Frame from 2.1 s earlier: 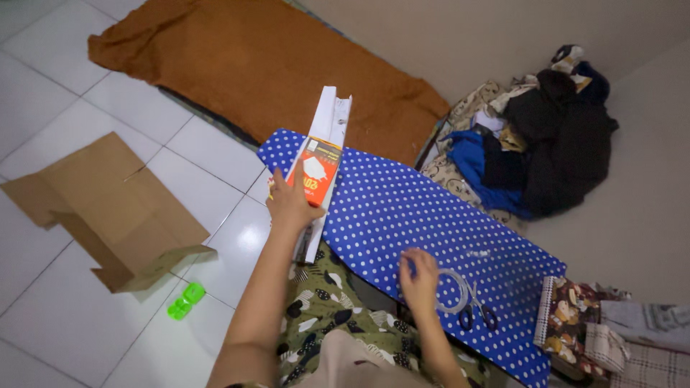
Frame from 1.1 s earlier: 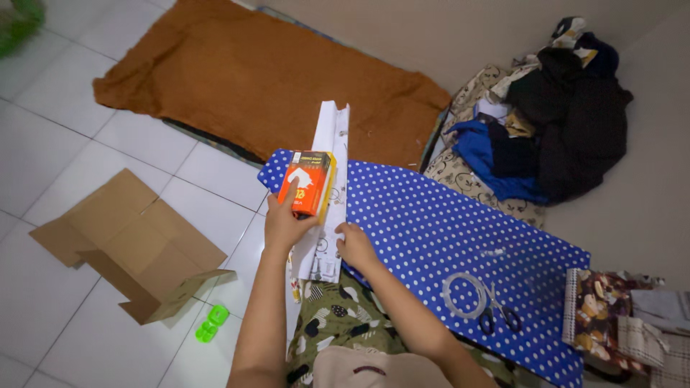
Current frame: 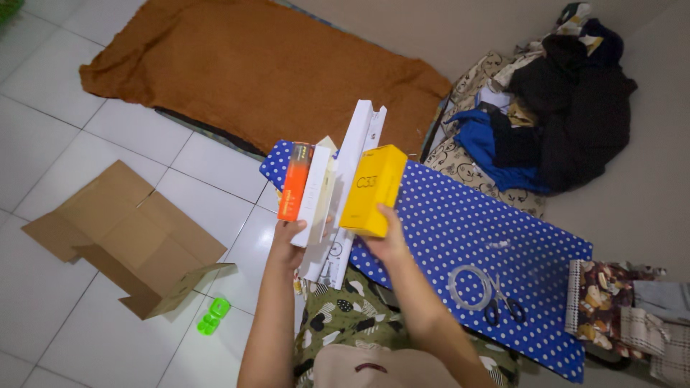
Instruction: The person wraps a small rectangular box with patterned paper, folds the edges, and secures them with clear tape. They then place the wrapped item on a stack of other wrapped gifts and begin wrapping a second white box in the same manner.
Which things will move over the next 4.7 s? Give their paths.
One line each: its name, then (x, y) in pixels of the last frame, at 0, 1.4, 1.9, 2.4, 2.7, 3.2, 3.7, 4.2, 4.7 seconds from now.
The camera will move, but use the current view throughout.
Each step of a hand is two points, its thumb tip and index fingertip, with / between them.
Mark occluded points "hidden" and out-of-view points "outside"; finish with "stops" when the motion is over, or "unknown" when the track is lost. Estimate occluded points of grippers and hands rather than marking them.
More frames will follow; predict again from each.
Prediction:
orange charger box: (294, 183) (325, 197) (306, 173) (313, 170) stops
yellow phone box: (373, 191) (297, 182) stops
white Galaxy phone box: (314, 195) (355, 190) (388, 203) (448, 226) (455, 250) (483, 261) (476, 267) (475, 269) (481, 283)
left hand: (306, 225)/(311, 202) (347, 240)/(311, 199) (323, 206)/(293, 176) (427, 262)/(417, 222) (445, 256)/(447, 226) (457, 262)/(453, 232) (451, 272)/(459, 237) (450, 278)/(452, 244) (451, 285)/(455, 261)
right hand: (380, 204)/(366, 194) (342, 218)/(339, 202) (411, 237)/(387, 214) (422, 270)/(452, 241) (475, 290)/(512, 258) (496, 286)/(523, 261) (498, 280)/(520, 252) (503, 282)/(513, 258) (502, 286)/(537, 267)

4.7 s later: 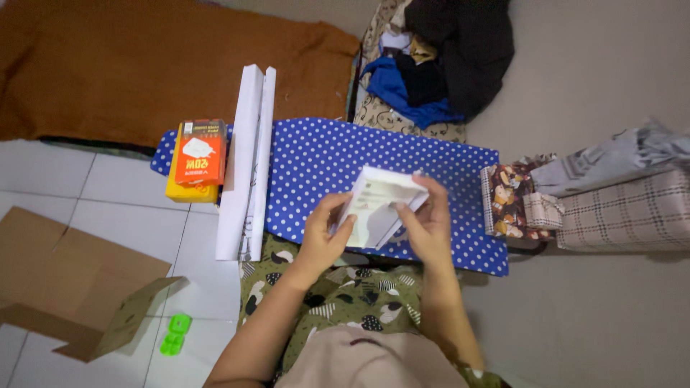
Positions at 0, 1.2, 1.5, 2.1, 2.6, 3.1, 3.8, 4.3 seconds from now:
white Galaxy phone box: (379, 208) (357, 247) (371, 203) (353, 223) (341, 209) (346, 204) stops
roll of clear tape: hidden hidden hidden hidden (389, 216) (366, 202) (348, 198) (309, 195)
left hand: (354, 218)/(350, 195) (370, 219)/(368, 187) (343, 208)/(316, 170) (342, 196)/(338, 174) (328, 186)/(309, 165) (354, 203)/(356, 182) (315, 190)/(321, 185) (278, 193)/(282, 186)
right hand: (398, 205)/(418, 178) (379, 218)/(383, 198) (396, 200)/(396, 183) (379, 205)/(389, 180) (373, 233)/(381, 222) (383, 208)/(379, 196) (381, 211)/(385, 195) (449, 183)/(448, 182)

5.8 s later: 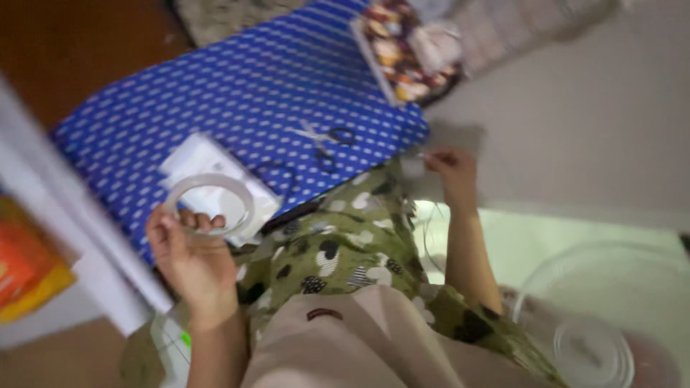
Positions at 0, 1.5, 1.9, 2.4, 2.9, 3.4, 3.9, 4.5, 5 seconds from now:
roll of clear tape: (210, 206) (287, 201) (317, 195) (333, 185) (306, 179) (304, 181) (281, 224) (250, 241) (264, 229)
left hand: (167, 221)/(166, 212) (287, 206)/(286, 182) (298, 186)/(306, 187) (294, 191)/(312, 180) (265, 202)/(279, 180) (285, 215)/(295, 189) (270, 219)/(277, 208) (215, 230)/(233, 218) (257, 225)/(258, 219)
right hand: (428, 160)/(432, 157) (304, 206)/(302, 185) (330, 192)/(324, 160) (355, 180)/(358, 153) (336, 169)/(337, 154) (328, 165)/(330, 147) (298, 214)/(284, 206) (272, 234)/(254, 224) (285, 220)/(273, 201)

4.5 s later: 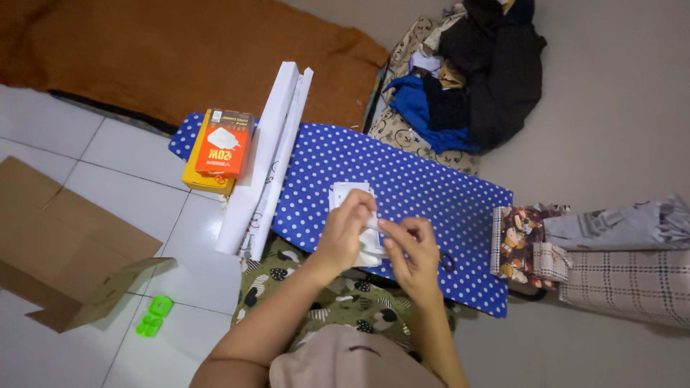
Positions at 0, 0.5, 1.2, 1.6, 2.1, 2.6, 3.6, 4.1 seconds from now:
roll of clear tape: (373, 234) (385, 233) (405, 242) (405, 242) (390, 227) (393, 240) (406, 245) (414, 248)
left hand: (363, 209)/(373, 210) (385, 226)/(385, 223) (376, 244)/(397, 242) (380, 248)/(398, 217) (367, 221)/(377, 204) (405, 250)/(403, 232) (384, 247)/(401, 252) (394, 250)/(402, 254)
right hand: (386, 241)/(385, 224) (402, 238)/(410, 218) (428, 239)/(430, 220) (425, 241)/(432, 227) (408, 251)/(424, 235) (409, 253)/(428, 240) (426, 242)/(425, 221) (428, 238)/(426, 227)

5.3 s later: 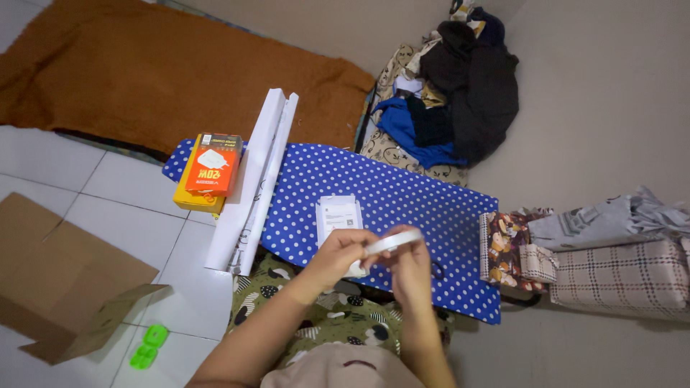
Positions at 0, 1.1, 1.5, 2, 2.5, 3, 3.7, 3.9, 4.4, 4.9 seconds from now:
roll of clear tape: (392, 244) (380, 253) (382, 253) (380, 256) (380, 254) (361, 258) (378, 247) (383, 223) (387, 183) (389, 178)
left hand: (365, 253)/(383, 254) (380, 256)/(373, 261) (370, 254)/(373, 259) (369, 257)/(370, 263) (367, 251)/(369, 255) (359, 260)/(365, 255) (377, 244)/(382, 234) (376, 212)/(380, 204) (381, 174)/(387, 167) (388, 168)/(391, 162)
right hand: (403, 233)/(397, 227) (390, 257)/(399, 244) (387, 257)/(395, 247) (383, 260)/(391, 255) (378, 260)/(389, 249) (366, 270)/(370, 253) (385, 254)/(396, 252) (394, 235)/(412, 211) (400, 192)/(414, 178) (399, 188)/(416, 185)

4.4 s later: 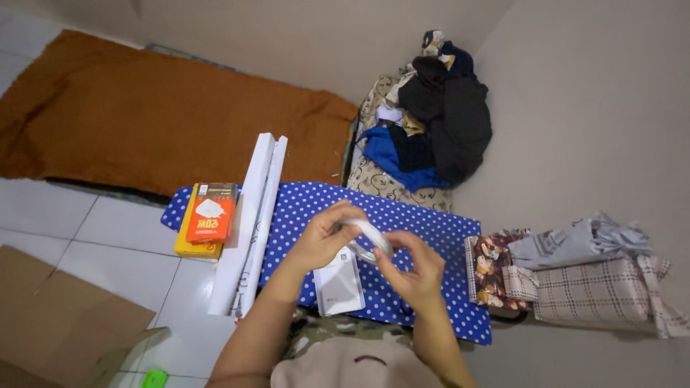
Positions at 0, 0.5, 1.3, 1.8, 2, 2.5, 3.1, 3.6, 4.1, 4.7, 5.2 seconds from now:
roll of clear tape: (365, 239) (366, 235) (378, 237) (376, 238) (373, 239) (360, 227) (392, 254) (387, 227) (387, 234) (374, 248) (357, 265)
black-handled scissors: (412, 301) (412, 301) (412, 301) (412, 301) (412, 301) (412, 301) (412, 301) (411, 291) (412, 272) (415, 264) (410, 266)
left hand: (360, 229)/(365, 221) (364, 227)/(368, 219) (380, 229)/(382, 220) (377, 226)/(380, 216) (378, 226)/(380, 217) (353, 208)/(355, 221) (405, 238)/(407, 226) (399, 233)/(412, 209) (388, 238)/(415, 202) (388, 257)/(419, 218) (379, 261)/(410, 223)
right hand: (377, 248)/(389, 235) (377, 242)/(391, 240) (386, 247)/(406, 244) (406, 244)/(411, 235) (403, 244)/(408, 237) (421, 228)/(423, 227) (415, 229)/(419, 221) (405, 309)/(419, 287) (410, 291)/(412, 274) (410, 292)/(419, 260) (407, 297)/(415, 261)

